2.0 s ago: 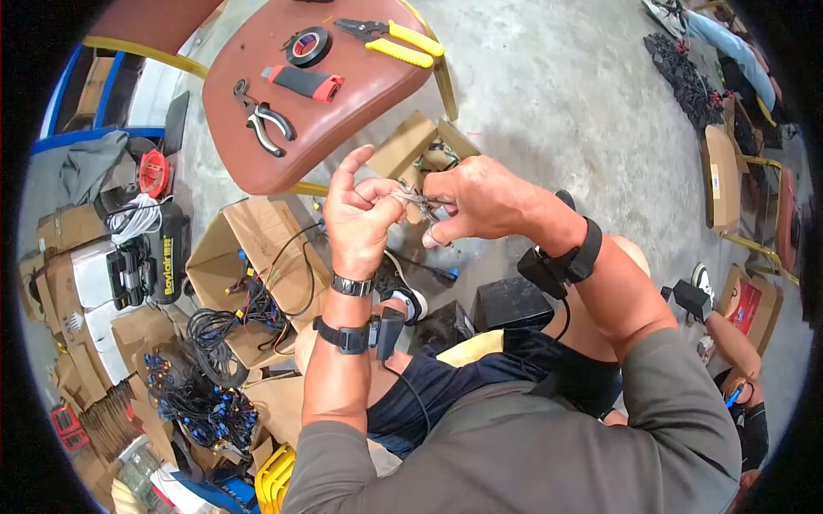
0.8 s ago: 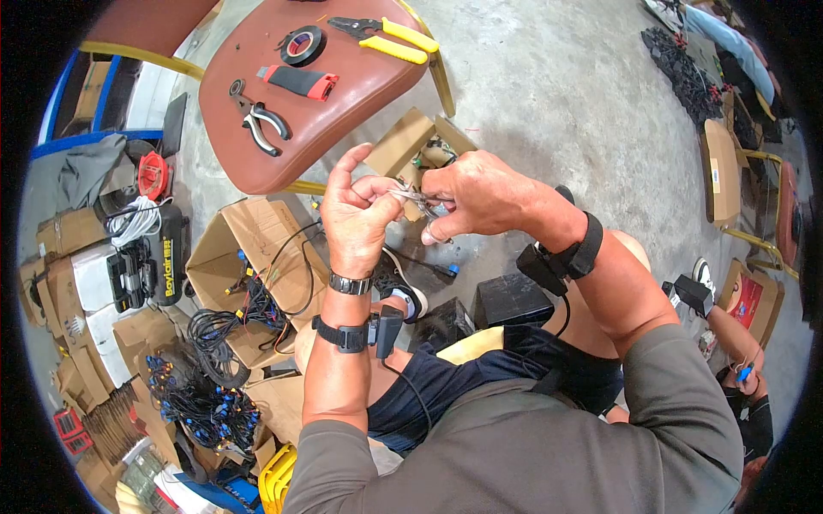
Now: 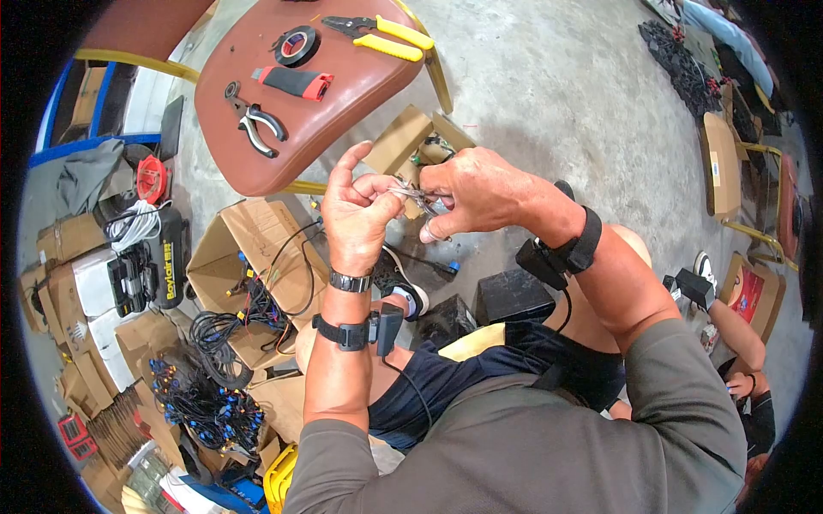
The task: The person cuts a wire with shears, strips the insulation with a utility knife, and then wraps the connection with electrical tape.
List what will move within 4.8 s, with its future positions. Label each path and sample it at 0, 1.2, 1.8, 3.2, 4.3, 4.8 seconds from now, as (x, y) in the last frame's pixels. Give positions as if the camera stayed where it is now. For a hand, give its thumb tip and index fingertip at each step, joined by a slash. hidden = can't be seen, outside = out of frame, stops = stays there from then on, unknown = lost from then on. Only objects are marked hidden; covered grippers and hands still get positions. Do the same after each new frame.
left hand: (399, 194)/(369, 146) (381, 185)/(359, 149) (383, 184)/(361, 151) (379, 188)/(355, 147) (386, 193)/(355, 145) (391, 196)/(361, 144)

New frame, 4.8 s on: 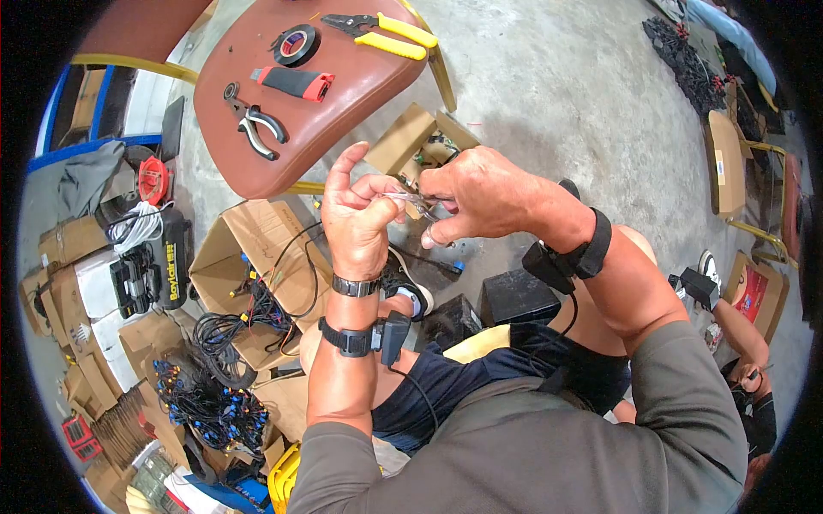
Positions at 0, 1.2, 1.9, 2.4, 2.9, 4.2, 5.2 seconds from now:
small metal scissors: (419, 200) (422, 201) (421, 198) (429, 187) (436, 168) (426, 177) (428, 178)
left hand: (396, 199)/(364, 145) (400, 202)/(372, 147) (397, 199)/(372, 146) (403, 184)/(381, 135) (399, 168)/(381, 130) (390, 172)/(374, 136) (394, 173)/(377, 134)
right hand: (438, 237)/(447, 203) (441, 236)/(449, 201) (439, 235)/(447, 198) (444, 218)/(453, 188) (445, 197)/(457, 174) (438, 208)/(451, 180) (440, 209)/(448, 180)

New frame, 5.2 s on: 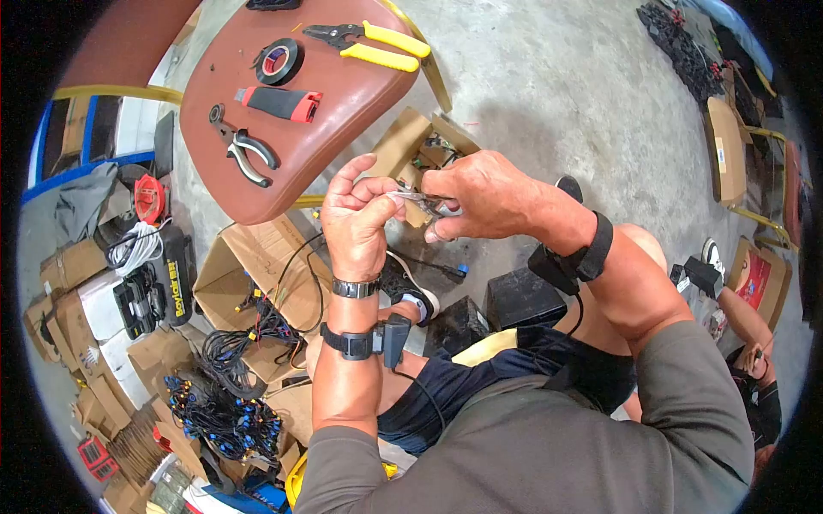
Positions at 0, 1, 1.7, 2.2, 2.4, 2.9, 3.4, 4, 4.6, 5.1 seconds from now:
small metal scissors: (428, 199) (426, 203) (424, 201) (425, 202) (426, 203) (435, 193) (434, 193) (433, 207) (409, 217) (381, 228)
left hand: (393, 198)/(372, 155) (391, 199)/(366, 157) (391, 198)/(366, 157) (396, 200)/(372, 158) (396, 199)/(371, 158) (394, 198)/(374, 161) (391, 184)/(381, 167) (387, 194)/(379, 174) (386, 202)/(381, 181) (356, 223)/(369, 195)
right hand: (442, 231)/(448, 200) (443, 234)/(449, 204) (440, 227)/(452, 201) (441, 236)/(450, 203) (441, 233)/(454, 201) (444, 229)/(462, 196) (457, 215)/(463, 193) (463, 220)/(461, 202) (449, 203)/(451, 187) (396, 257)/(373, 222)

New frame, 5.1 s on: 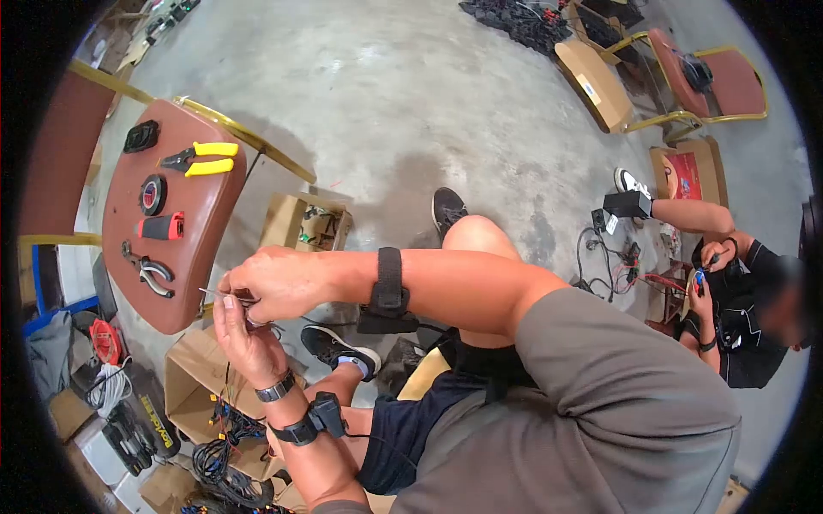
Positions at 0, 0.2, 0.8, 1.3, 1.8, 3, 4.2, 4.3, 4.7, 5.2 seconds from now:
small metal scissors: (235, 298) (236, 307) (238, 297) (226, 282) (236, 283) hidden (234, 255) stops
left hand: (222, 302)/(229, 278) (216, 305)/(228, 281) (209, 304)/(221, 282) (237, 308)/(228, 259) (241, 289)/(244, 261) (234, 285)/(233, 264) (241, 279)/(233, 257) stops
right hand: (252, 316)/(232, 296) (258, 327)/(240, 308) (247, 311)/(217, 288) (239, 306)/(228, 293) (251, 298)/(240, 280) (249, 278)/(239, 256) (251, 271)/(237, 247) (250, 272)/(237, 247) (250, 274)/(238, 249) (250, 274)/(239, 254)

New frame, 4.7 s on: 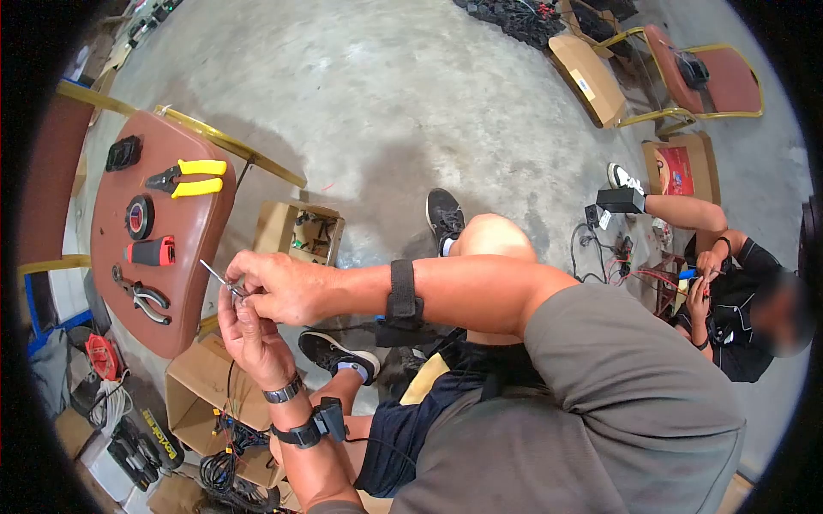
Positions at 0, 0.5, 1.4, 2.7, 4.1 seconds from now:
small metal scissors: (230, 287) (230, 286) (228, 291) (226, 291) (220, 260)
left hand: (242, 309)/(227, 282) (243, 307)/(225, 281) (242, 312)/(221, 285) (233, 312)/(217, 286) (170, 268)/(146, 259)
right hand: (251, 304)/(235, 277) (251, 305)/(237, 283) (252, 307)/(237, 285) (247, 308)/(235, 292) (231, 277)/(225, 259)

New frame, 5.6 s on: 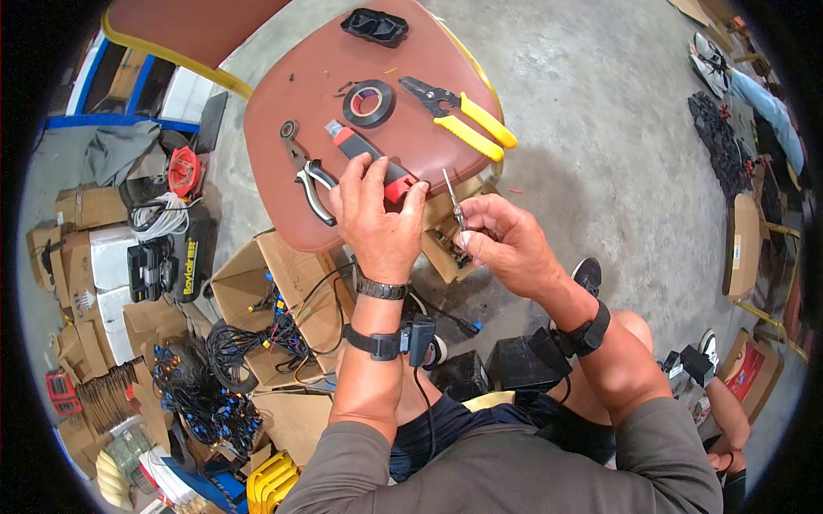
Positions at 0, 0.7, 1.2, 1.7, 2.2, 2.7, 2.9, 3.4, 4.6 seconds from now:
small metal scissors: (458, 212) (459, 217) (463, 213) (499, 200) (528, 223) (505, 246) (503, 251) (505, 254) (494, 243)
red and black utility knife: (373, 161) (360, 161) (369, 163) (448, 223) (476, 246) (470, 268) (465, 269) stops
left hand: (415, 188)/(386, 162) (393, 180)/(373, 161) (396, 207)/(373, 183) (463, 295)/(447, 269) (481, 312)/(458, 248) (476, 283)/(484, 259) (472, 281)/(480, 260) (470, 275)/(478, 268) (462, 265)/(475, 271)
right hand: (463, 241)/(458, 217) (463, 243)/(460, 219) (468, 239)/(461, 211) (497, 230)/(479, 205) (500, 253)/(503, 222) (493, 274)/(485, 260) (492, 274)/(484, 265) (491, 274)/(489, 274) (480, 263)/(481, 264)

